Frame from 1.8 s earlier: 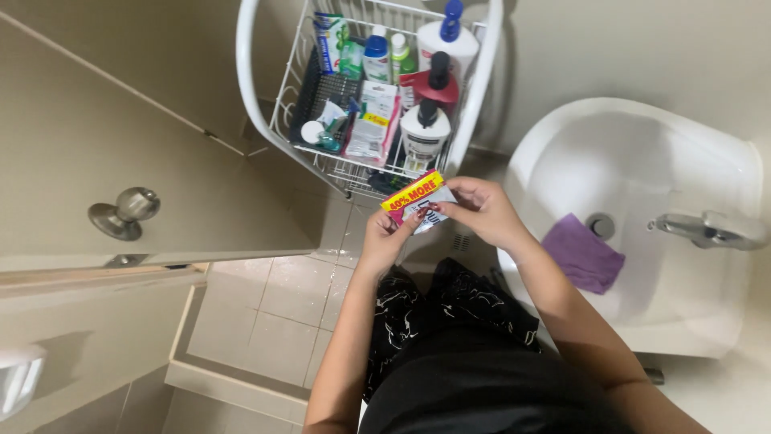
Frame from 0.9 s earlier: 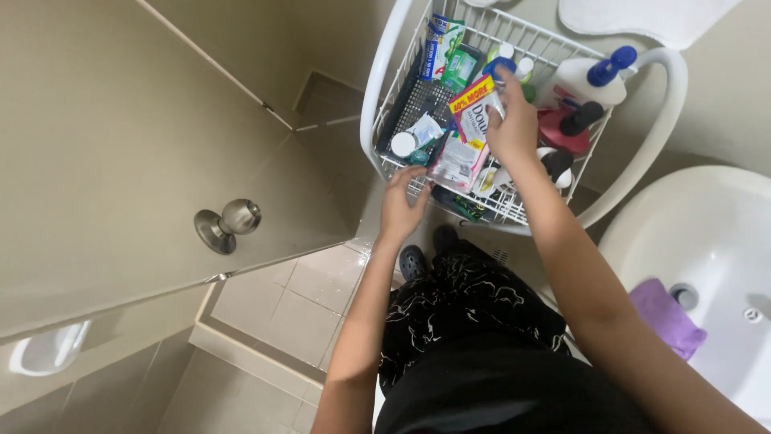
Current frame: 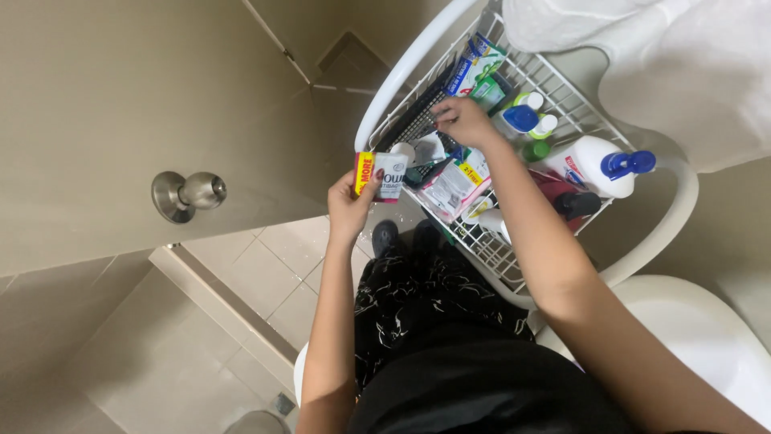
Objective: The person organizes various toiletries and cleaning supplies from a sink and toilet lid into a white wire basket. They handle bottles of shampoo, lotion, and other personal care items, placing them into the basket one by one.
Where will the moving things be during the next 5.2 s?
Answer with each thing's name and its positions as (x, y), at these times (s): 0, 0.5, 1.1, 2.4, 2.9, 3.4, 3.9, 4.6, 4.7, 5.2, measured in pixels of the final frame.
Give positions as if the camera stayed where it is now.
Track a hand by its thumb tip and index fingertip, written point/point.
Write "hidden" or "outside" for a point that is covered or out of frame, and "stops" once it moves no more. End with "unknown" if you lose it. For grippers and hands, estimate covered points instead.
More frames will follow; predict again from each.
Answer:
white Downy sachet with yellow strip: (381, 176) (371, 183) (371, 177) (370, 188) (365, 193) (365, 190) (366, 185) (362, 186) stops
blue razor: (442, 128) (442, 128) (442, 128) (442, 128) (442, 128) (447, 124) (451, 120) (439, 121) (435, 121) (408, 138)
left hand: (377, 177)/(379, 173) (367, 186)/(370, 183) (368, 177)/(372, 175) (367, 189)/(369, 186) (360, 193)/(364, 188) (360, 191)/(363, 186) stops
right hand: (438, 127)/(433, 111) (446, 126)/(443, 112) (432, 160)/(431, 145) (424, 175)/(425, 139) (426, 197)/(414, 169) (448, 149)/(435, 132) (442, 136)/(441, 126) (429, 127)/(432, 121) (426, 130)/(433, 121) (407, 143)/(400, 131)

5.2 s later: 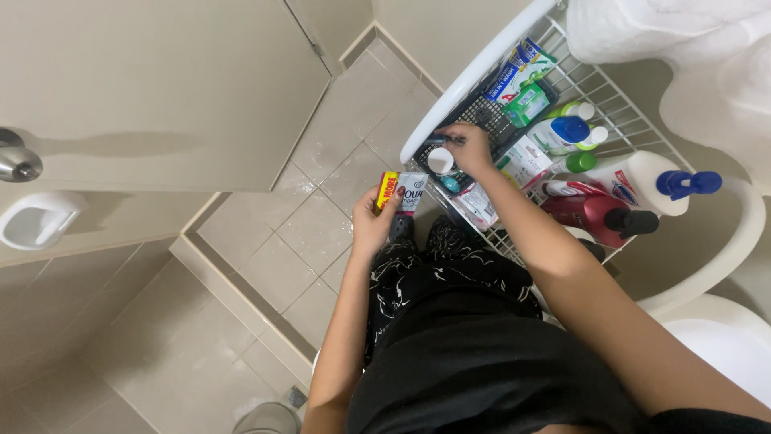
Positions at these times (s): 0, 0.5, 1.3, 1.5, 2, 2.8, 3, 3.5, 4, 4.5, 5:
white Downy sachet with yellow strip: (402, 192) (397, 193) (440, 186) (460, 178) (506, 123) (501, 100) (504, 102) (506, 109) stops
left hand: (399, 193)/(399, 187) (393, 196)/(394, 192) (438, 190)/(438, 176) (463, 184)/(465, 165) (479, 162)/(470, 133) (466, 175)/(464, 156) (465, 176)/(463, 156) (513, 179)/(514, 174) (582, 249)/(585, 247) (520, 398)/(558, 402) outside
right hand: (444, 146)/(438, 134) (436, 154)/(430, 138) (474, 181)/(460, 155) (486, 168)/(472, 154) (521, 117)/(519, 108) (513, 102)/(508, 92) (518, 107)/(513, 89) (545, 152)/(554, 131) (590, 275)/(604, 251) (526, 404)/(566, 415) outside

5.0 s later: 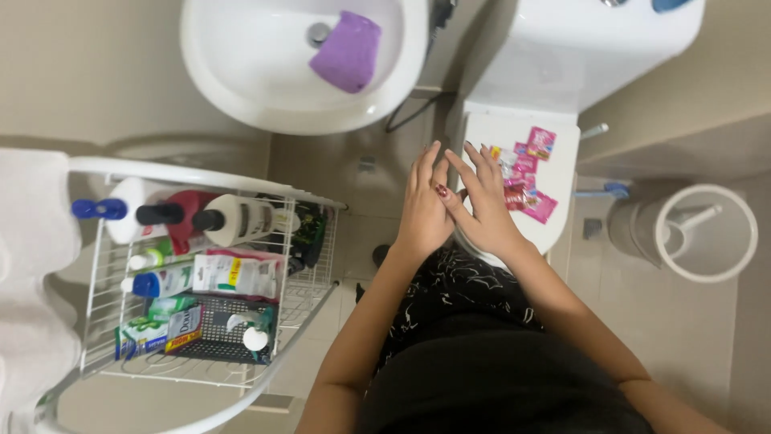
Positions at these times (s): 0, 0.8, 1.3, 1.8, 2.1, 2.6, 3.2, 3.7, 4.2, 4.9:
red Downy sachet: (514, 197) (514, 197) (514, 197) (514, 197) (514, 197) (520, 196) (511, 197) (517, 194) (514, 187) (478, 172)
white Downy sachet with yellow strip: (501, 160) (501, 160) (501, 160) (501, 160) (501, 160) (506, 163) (503, 167) (507, 170) (502, 160) (468, 146)
left hand: (461, 192)/(446, 154) (567, 227)/(565, 191) (486, 203)/(506, 167) (485, 191)/(497, 177) (503, 183)/(512, 175) (494, 172)/(501, 163) (500, 169)/(500, 164) (503, 167)/(509, 165) (496, 153)/(505, 150) (458, 143)/(461, 137)
right hand: (443, 195)/(449, 154) (565, 222)/(573, 189) (496, 209)/(519, 186) (485, 216)/(492, 215) (511, 210)/(506, 210) (521, 195)/(520, 192) (518, 198)/(514, 198) (518, 195)/(521, 199) (524, 188)/(529, 186) (501, 169)/(494, 167)

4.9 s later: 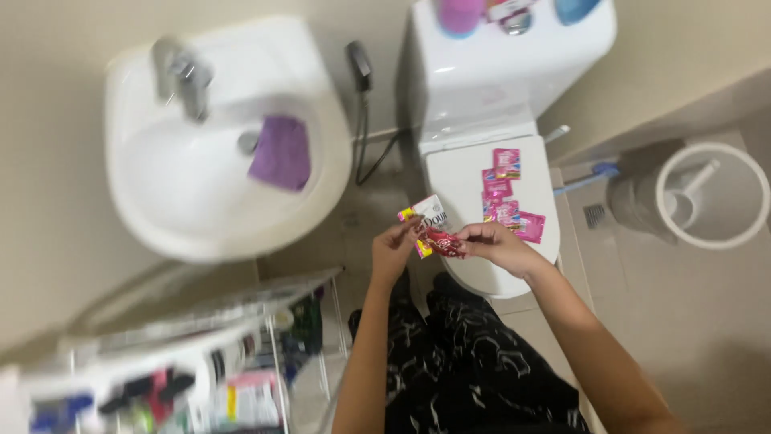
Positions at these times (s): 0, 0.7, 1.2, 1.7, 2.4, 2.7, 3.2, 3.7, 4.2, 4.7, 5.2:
red Downy sachet: (445, 244) outside outside outside outside outside outside outside outside stops
white Downy sachet with yellow strip: (425, 221) (359, 426) outside outside outside outside outside outside outside outside outside
left hand: (412, 227)/(415, 216) (345, 430)/(343, 421) outside outside outside outside outside outside outside outside outside
right hand: (462, 247)/(454, 246) (331, 430)/(322, 429) outside outside outside outside outside outside outside outside outside

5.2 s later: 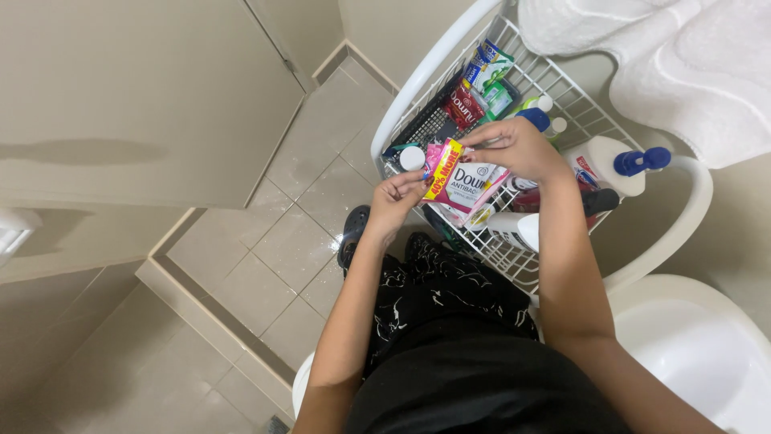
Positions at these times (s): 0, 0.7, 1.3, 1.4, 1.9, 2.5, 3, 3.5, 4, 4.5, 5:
white Downy sachet with yellow strip: (465, 181) (484, 107) (452, 102) (450, 102) (457, 103) (469, 77) stops
pink floral sachet: (435, 160) (413, 191) (412, 212) (410, 213) (421, 217) (440, 169) (474, 81) (458, 94) (453, 100) (462, 96) (462, 96)
left hand: (424, 186)/(427, 174) (396, 193)/(396, 189) (396, 216)/(395, 210) (395, 217)/(395, 212) (405, 222)/(404, 216) (416, 179)/(414, 165) (421, 194)/(416, 180) (424, 197)/(419, 183) (418, 198)/(416, 184) (415, 203)/(413, 189) (395, 197)/(394, 187)
right hand: (470, 159)/(461, 144) (498, 96)/(498, 85) (459, 101)/(460, 91) (460, 100)/(460, 89) (474, 101)/(477, 88) (445, 170)/(436, 161) (478, 92)/(478, 83) (467, 102)/(470, 89) (460, 113)/(464, 96) (445, 134)/(441, 129) (444, 126)/(443, 115)

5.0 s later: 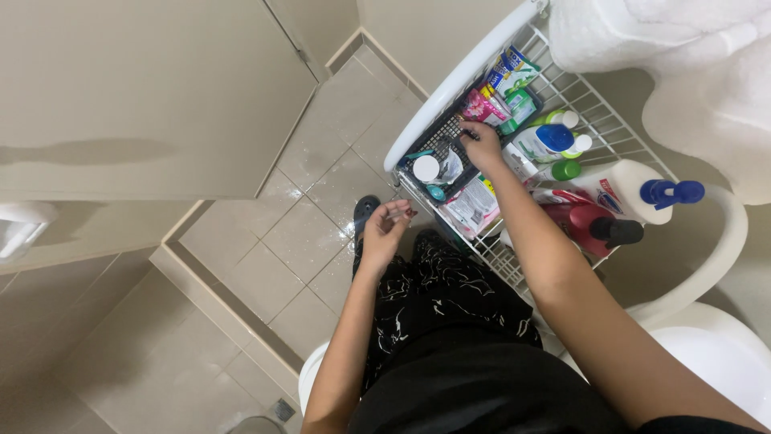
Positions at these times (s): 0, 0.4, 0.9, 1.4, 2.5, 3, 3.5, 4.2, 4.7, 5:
left hand: (407, 215)/(407, 203) (405, 214)/(405, 202) (414, 219)/(414, 206) (419, 224)/(418, 210) (425, 231)/(425, 217) (422, 229)/(423, 215) (414, 235)/(416, 221) (438, 204)/(437, 165) (441, 186)/(436, 170) (439, 182)/(431, 168)
right hand: (462, 136)/(460, 123) (471, 135)/(465, 122) (447, 173)/(445, 146) (457, 172)/(451, 159) (461, 171)/(446, 156) (464, 177)/(454, 148) (458, 177)/(451, 157) (453, 180)/(451, 148) (451, 184)/(448, 162) (447, 192)/(439, 165)

